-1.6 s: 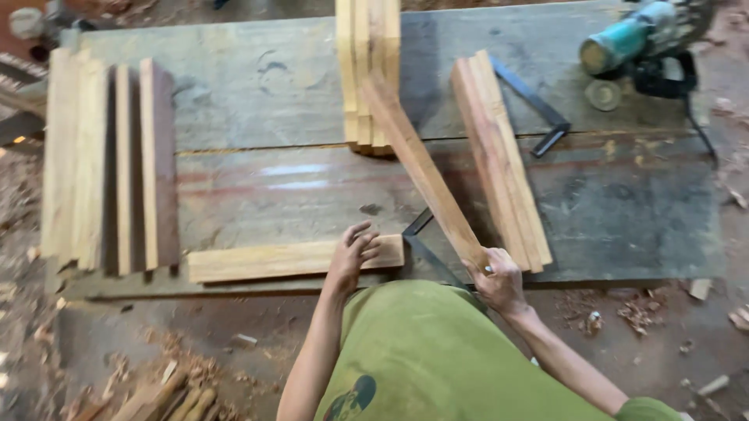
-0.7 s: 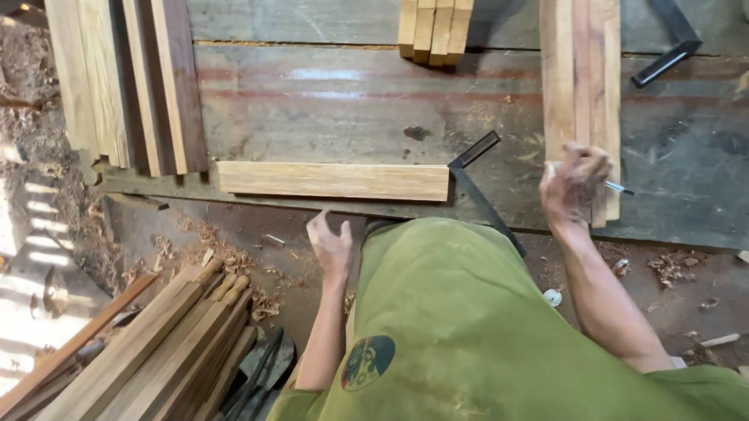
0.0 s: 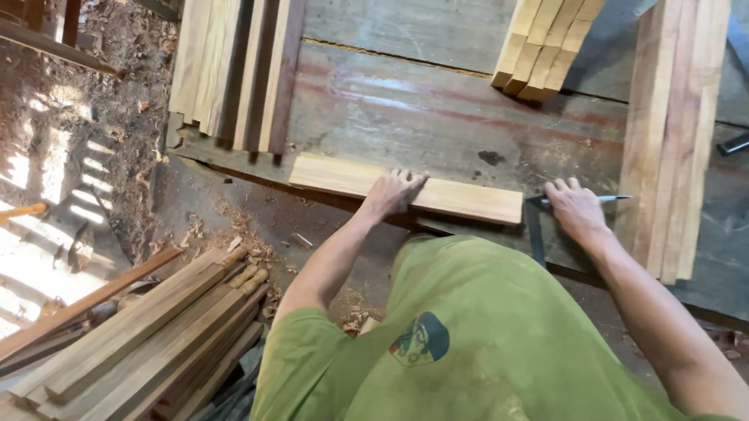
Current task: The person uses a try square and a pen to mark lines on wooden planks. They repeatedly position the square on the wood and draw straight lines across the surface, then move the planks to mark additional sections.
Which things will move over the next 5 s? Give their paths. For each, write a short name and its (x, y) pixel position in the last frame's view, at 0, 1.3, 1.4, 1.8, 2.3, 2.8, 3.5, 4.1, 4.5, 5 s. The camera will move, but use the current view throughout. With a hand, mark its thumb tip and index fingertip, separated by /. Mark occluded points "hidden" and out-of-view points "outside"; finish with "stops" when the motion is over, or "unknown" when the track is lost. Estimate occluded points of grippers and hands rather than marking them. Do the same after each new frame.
light wooden plank: (406, 191) (386, 186) (386, 186) (386, 186) (389, 182) (393, 178) stops
metal try square with black handle: (535, 228) (511, 307) (496, 292) (493, 221) (483, 204) (495, 196) stops
light blue pen: (609, 198) (539, 323) (528, 311) (520, 274) (481, 267) (531, 271) (534, 221) (517, 200) stops
left hand: (414, 192)/(424, 176) (430, 240)/(426, 175) (462, 296)/(478, 248) (466, 220)/(464, 224) (467, 179)/(475, 165) (476, 177)/(484, 164) stops
right hand: (558, 206)/(551, 196) (512, 305)/(523, 305) (499, 292)/(510, 292) (493, 265)/(519, 253) (469, 258)/(472, 261) (549, 263)/(535, 271) (534, 227)/(538, 218) (513, 208)/(517, 199) stops

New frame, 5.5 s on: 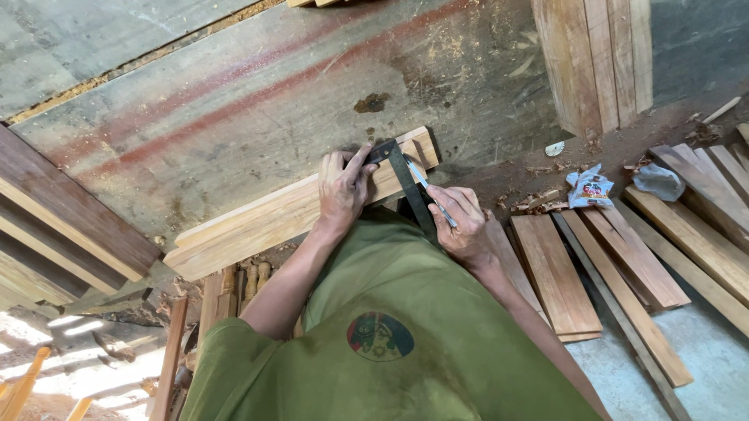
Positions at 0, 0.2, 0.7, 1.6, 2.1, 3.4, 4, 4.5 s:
light wooden plank: (295, 212) (295, 212) (296, 213) (288, 223) (286, 232) (293, 252) (299, 228) (301, 224)
metal try square with black handle: (406, 179) (406, 180) (406, 181) (406, 188) (405, 190) (427, 200) stops
light blue pen: (429, 189) (431, 193) (442, 217) (424, 204) (453, 235) (453, 239) (490, 223) (463, 223)
left hand: (376, 164)/(370, 146) (376, 165)/(370, 147) (376, 166)/(370, 148) (375, 168)/(370, 151) (377, 171)/(370, 155) (392, 218)/(376, 179) (395, 194)/(396, 172) (395, 192)/(398, 171)
right hand: (431, 204)/(429, 191) (430, 204)/(428, 189) (440, 226)/(436, 212) (425, 221)/(421, 200) (449, 231)/(443, 226) (440, 229)/(431, 239) (503, 224)/(485, 218) (474, 239)/(465, 221)

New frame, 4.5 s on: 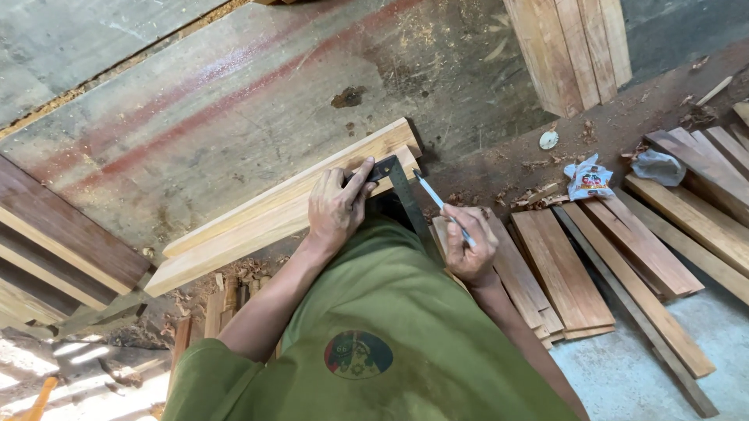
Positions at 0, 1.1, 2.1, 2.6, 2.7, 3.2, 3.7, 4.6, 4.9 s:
light wooden plank: (282, 222) (284, 223) (280, 243) (246, 291) (186, 315) (331, 236) (317, 217) (319, 242) (327, 242)
metal try square with black handle: (404, 191) (405, 193) (472, 273) (535, 297) (532, 295) (543, 290) (471, 199) (394, 150) (399, 151)
light blue pen: (442, 207) (440, 218) (495, 254) (507, 294) (509, 300) (517, 327) (440, 265) (410, 204) (418, 209)
left hand: (374, 182)/(375, 161) (376, 183)/(375, 162) (376, 234)/(394, 224) (289, 265)/(256, 267) (305, 299)/(230, 273) (325, 232)/(319, 212) (314, 224)/(312, 191) (384, 211)/(406, 180) (387, 210)/(409, 181)
right hand: (455, 222)/(444, 206) (447, 226)/(437, 213) (484, 253)/(466, 251) (545, 300)/(524, 304) (544, 299)/(523, 301) (521, 309)/(511, 322) (460, 237)/(456, 234) (403, 192)/(399, 193) (407, 195)/(404, 201)

